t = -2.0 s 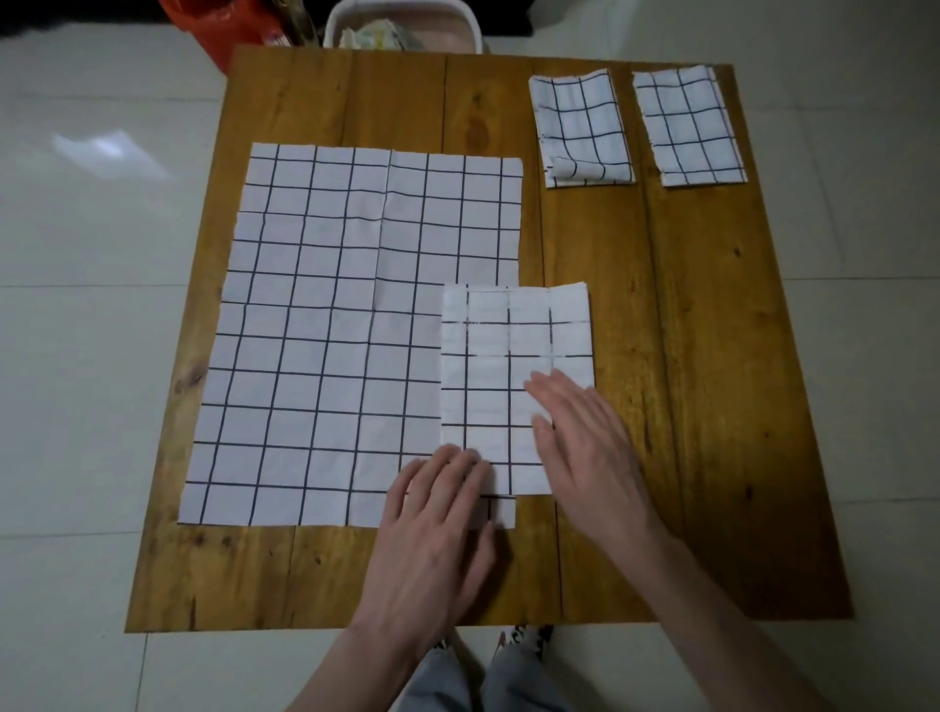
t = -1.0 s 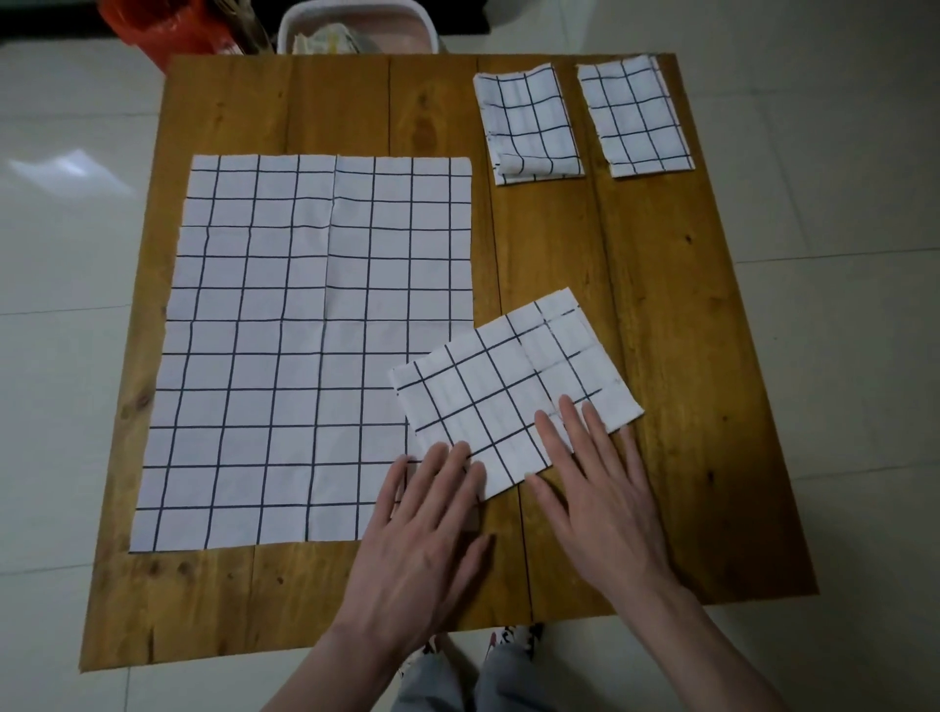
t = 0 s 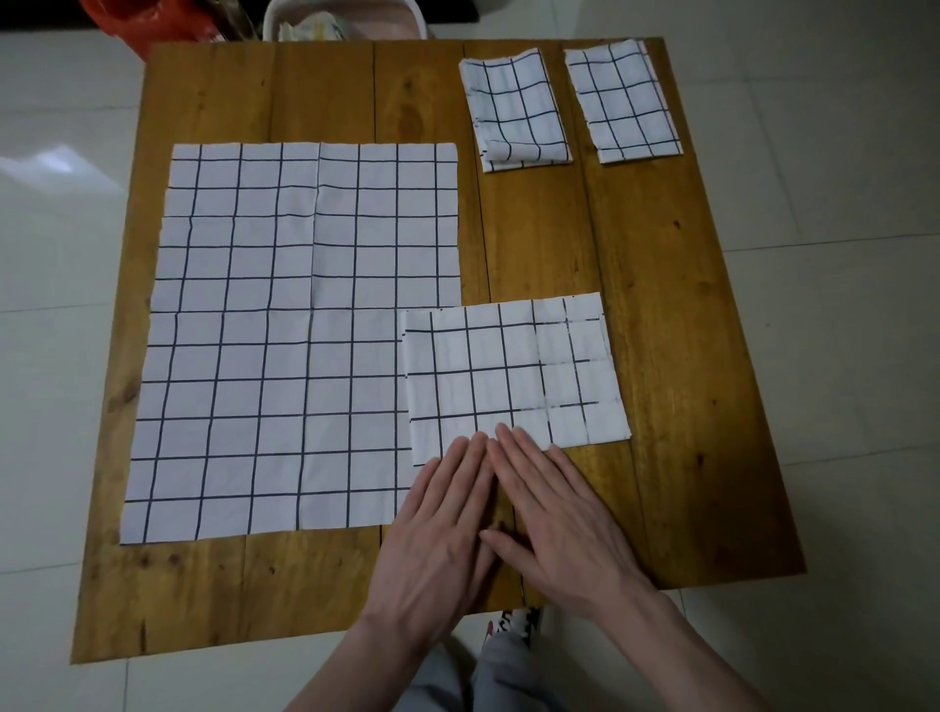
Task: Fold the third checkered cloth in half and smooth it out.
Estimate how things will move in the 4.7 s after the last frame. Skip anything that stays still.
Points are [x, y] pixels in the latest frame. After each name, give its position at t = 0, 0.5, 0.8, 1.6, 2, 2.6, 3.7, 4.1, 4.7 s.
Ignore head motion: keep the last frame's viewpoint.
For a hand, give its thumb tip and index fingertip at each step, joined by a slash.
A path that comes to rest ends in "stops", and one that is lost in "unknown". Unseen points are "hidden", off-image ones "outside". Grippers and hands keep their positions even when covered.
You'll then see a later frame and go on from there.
white checkered cloth: [513, 379] [513, 379] [513, 379] [513, 379] [537, 386] [552, 393] [503, 395] [504, 402] [504, 393]
left hand: [496, 525]/[484, 451] [486, 520]/[465, 449] [472, 522]/[449, 452] [557, 532]/[528, 457] [558, 530]/[536, 461] [576, 533]/[555, 469] [495, 514]/[470, 445] [472, 520]/[475, 465] [467, 488]/[449, 434]
right hand: [482, 521]/[496, 440] [533, 510]/[545, 436] [579, 494]/[595, 428] [606, 483]/[610, 439] [614, 435]/[648, 402] [623, 434]/[635, 413] [503, 473]/[503, 424] [486, 490]/[502, 425] [549, 419]/[538, 380]

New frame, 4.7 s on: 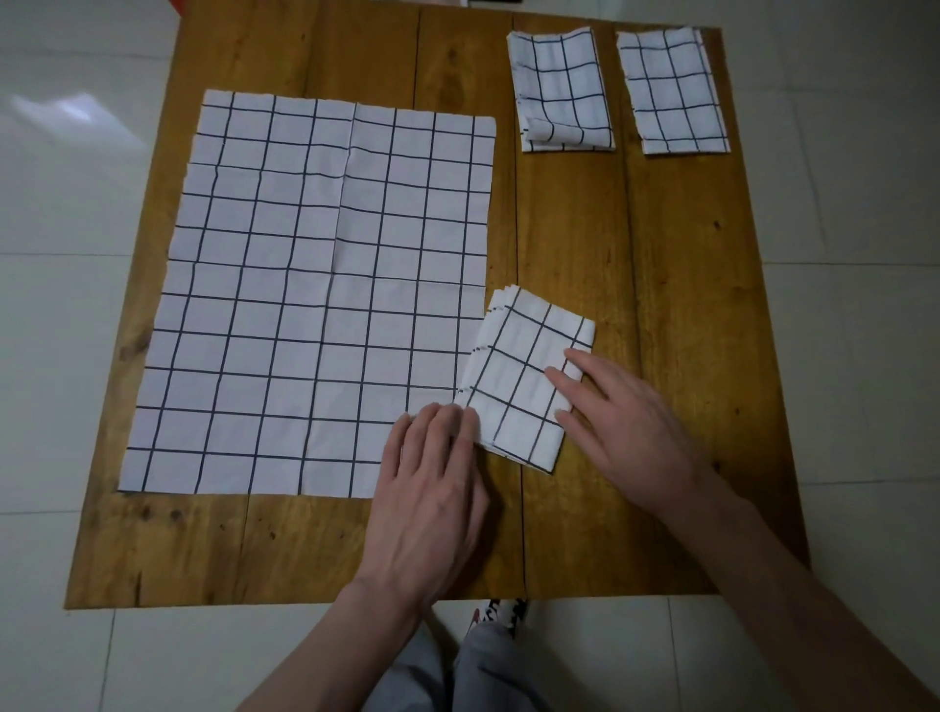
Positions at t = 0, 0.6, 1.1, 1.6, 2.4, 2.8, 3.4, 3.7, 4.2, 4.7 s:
white checkered cloth: [526, 379] [544, 369] [546, 364] [546, 364] [546, 364] [545, 362] [552, 400] [556, 419] [612, 436] hidden
left hand: [478, 472]/[464, 416] [506, 500]/[497, 432] [524, 504]/[512, 434] [521, 493]/[505, 425] [514, 489]/[502, 423] [519, 481]/[505, 418] [526, 465]/[502, 413] [533, 454]/[506, 414] [512, 392]/[535, 398] unknown
right hand: [567, 411]/[558, 371] [559, 436]/[564, 389] [524, 493]/[531, 432] [518, 481]/[526, 418] [595, 445]/[616, 397] [594, 412]/[614, 362] [561, 385]/[589, 357] [568, 409]/[581, 378] [630, 431]/[627, 384] unknown

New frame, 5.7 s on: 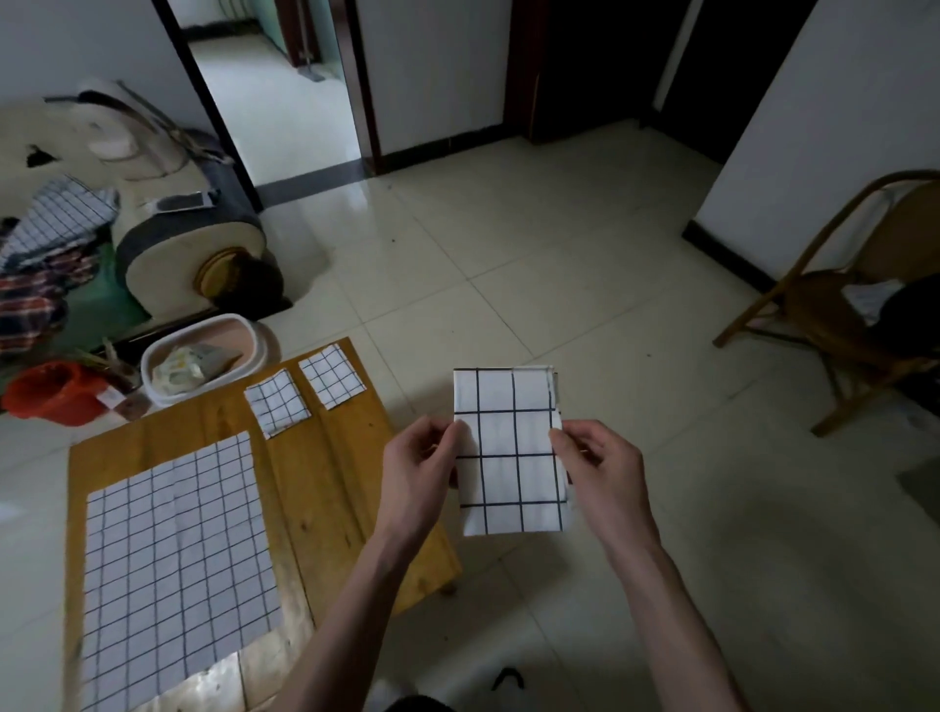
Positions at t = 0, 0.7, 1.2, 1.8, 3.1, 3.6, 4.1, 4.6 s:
white checkered cloth: [508, 451] [587, 311] [561, 223] [499, 160] [287, 133] [201, 149] [101, 154] [51, 206]
left hand: [458, 427]/[467, 439] [548, 288]/[554, 298] [526, 206]/[533, 214] [472, 142]/[475, 150] [258, 123]/[264, 124] [173, 144]/[179, 145] [78, 153]/[86, 157] [64, 217]/[54, 218]
right hand: [555, 432]/[552, 428] [620, 287]/[618, 292] [585, 195]/[585, 201] [513, 130]/[513, 135] [286, 103]/[289, 107] [196, 122]/[195, 124] [84, 130]/[89, 136] [20, 193]/[24, 192]

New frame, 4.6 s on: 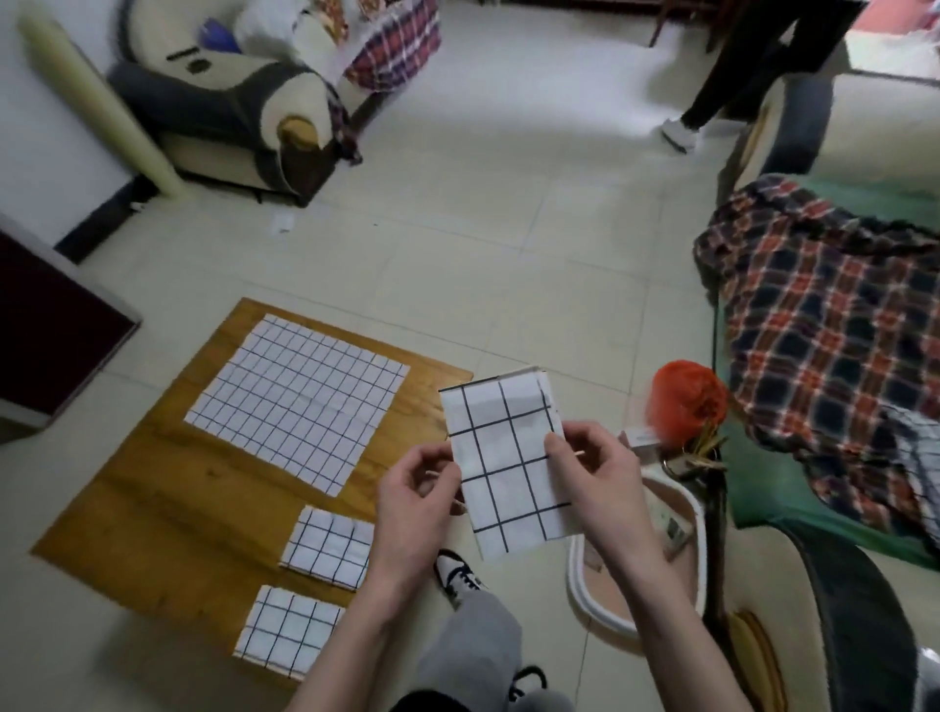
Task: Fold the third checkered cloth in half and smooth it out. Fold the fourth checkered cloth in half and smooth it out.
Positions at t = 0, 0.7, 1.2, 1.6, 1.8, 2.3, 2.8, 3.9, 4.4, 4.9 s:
white checkered cloth: [510, 462] [376, 362] [336, 386] [337, 425] [346, 446] [365, 461] stops
left hand: [454, 464]/[460, 451] [337, 383]/[329, 368] [313, 410]/[294, 399] [324, 454]/[306, 446] [334, 474]/[318, 466] [353, 485]/[342, 480] [355, 481]/[347, 486] [42, 661]/outside outside outside
right hand: [553, 436]/[548, 440] [398, 329]/[391, 330] [352, 356]/[350, 355] [344, 395]/[342, 396] [348, 416]/[348, 417] [366, 442]/[366, 444] [377, 448]/[373, 441] [78, 532]/[30, 514] outside outside

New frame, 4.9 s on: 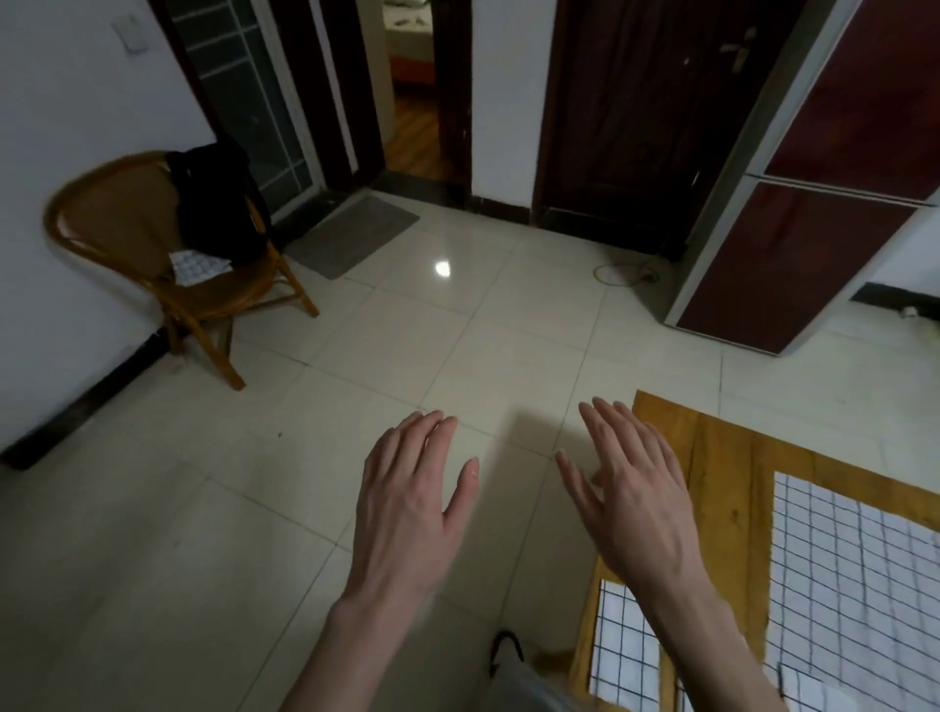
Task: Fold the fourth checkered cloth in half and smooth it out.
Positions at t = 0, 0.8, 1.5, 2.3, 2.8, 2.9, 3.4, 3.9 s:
left hand: [467, 459]/[448, 423] [570, 242]/[562, 228] [635, 153]/[635, 150] [792, 170]/[804, 171] [921, 183]/[938, 187] outside outside outside
right hand: [563, 456]/[590, 407] [618, 260]/[644, 248] [670, 179]/[693, 184] [806, 196]/[839, 209] [936, 209]/outside outside outside outside

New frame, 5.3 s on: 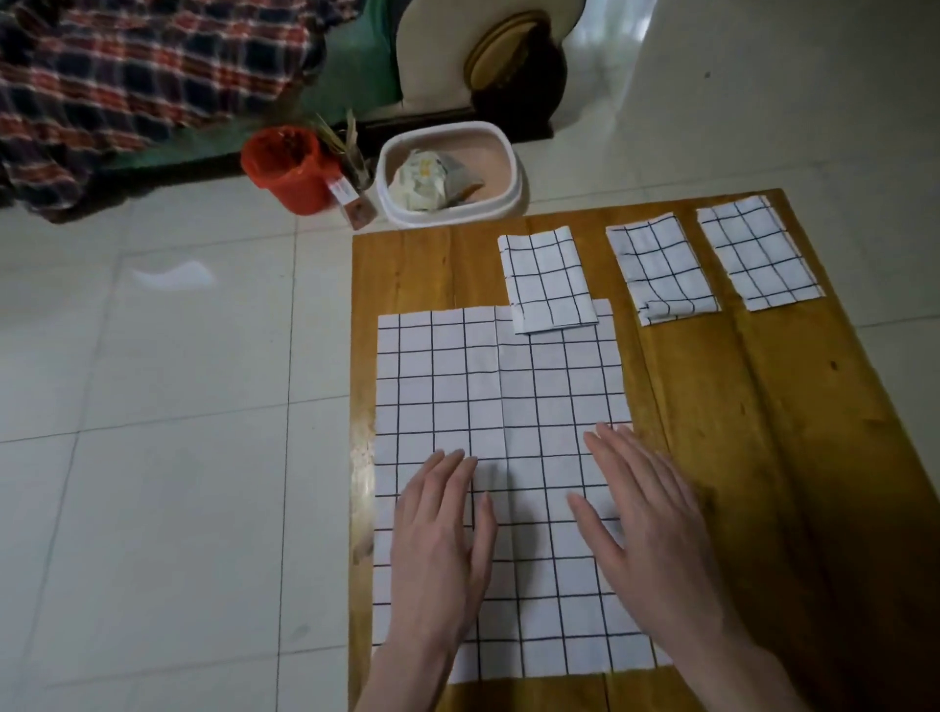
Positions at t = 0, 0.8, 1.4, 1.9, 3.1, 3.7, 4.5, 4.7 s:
white checkered cloth: [510, 470] [508, 504] [514, 550] [515, 551] [543, 450] [546, 492] stops
left hand: [485, 498]/[475, 460] [494, 539]/[473, 484] [475, 571]/[472, 528] [467, 566]/[470, 553] [413, 497]/[438, 463] [435, 638]/[480, 574] [523, 661]/[502, 586] [516, 666]/[499, 588]
right hand: [575, 495]/[587, 434] [540, 532]/[543, 475] [553, 557]/[551, 508] [563, 542]/[563, 542] [700, 470]/[695, 437] [662, 578]/[650, 553] [497, 683]/[508, 588] [504, 678]/[509, 586]

